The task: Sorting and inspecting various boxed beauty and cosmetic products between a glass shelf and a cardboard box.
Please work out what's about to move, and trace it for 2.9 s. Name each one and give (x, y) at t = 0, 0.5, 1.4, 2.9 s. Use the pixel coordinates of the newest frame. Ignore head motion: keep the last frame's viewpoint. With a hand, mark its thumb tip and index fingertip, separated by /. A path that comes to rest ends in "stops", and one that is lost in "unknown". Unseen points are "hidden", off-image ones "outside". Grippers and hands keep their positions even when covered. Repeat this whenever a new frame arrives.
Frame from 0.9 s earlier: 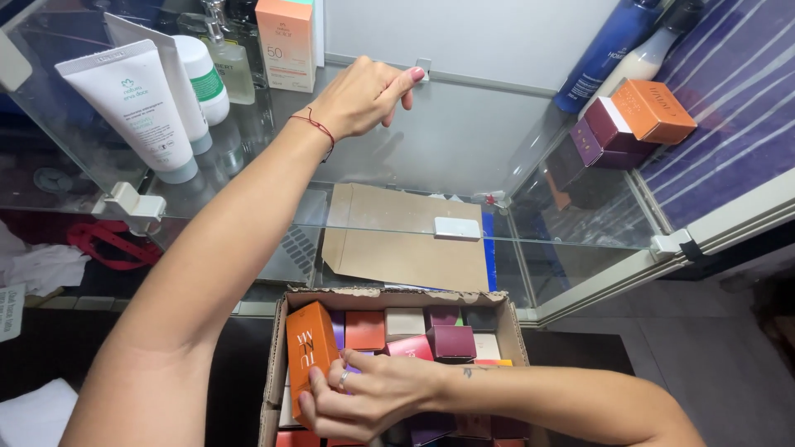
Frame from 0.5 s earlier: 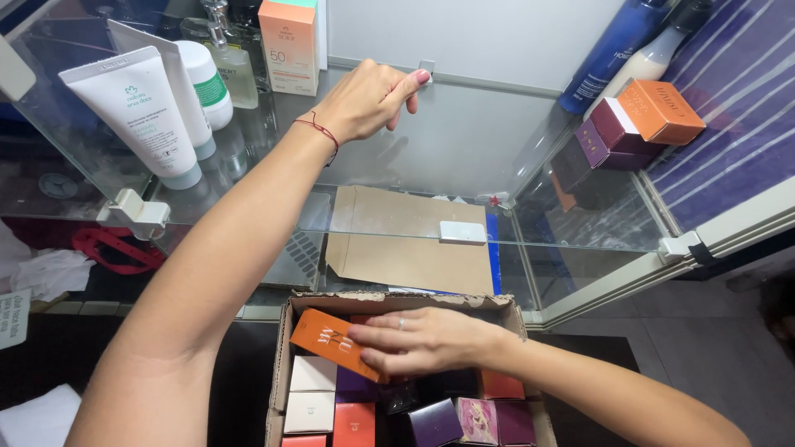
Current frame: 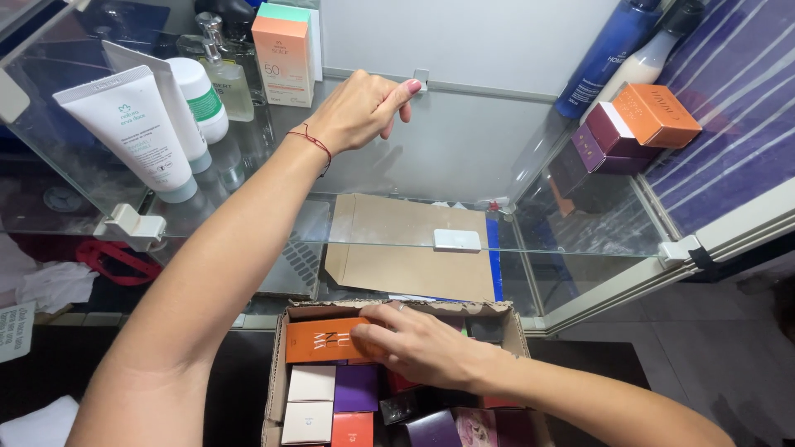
peach SPF 50 sunscreen box: (283, 62) (283, 62) (383, 82) (443, 122)
left hand: (416, 81)/(402, 130) (378, 56)/(371, 52) (396, 78)/(398, 49) (432, 172)/(443, 125)
right hand: (380, 340)/(365, 345) (390, 314)/(406, 297) (398, 146)/(422, 67) (462, 76)/(443, 89)

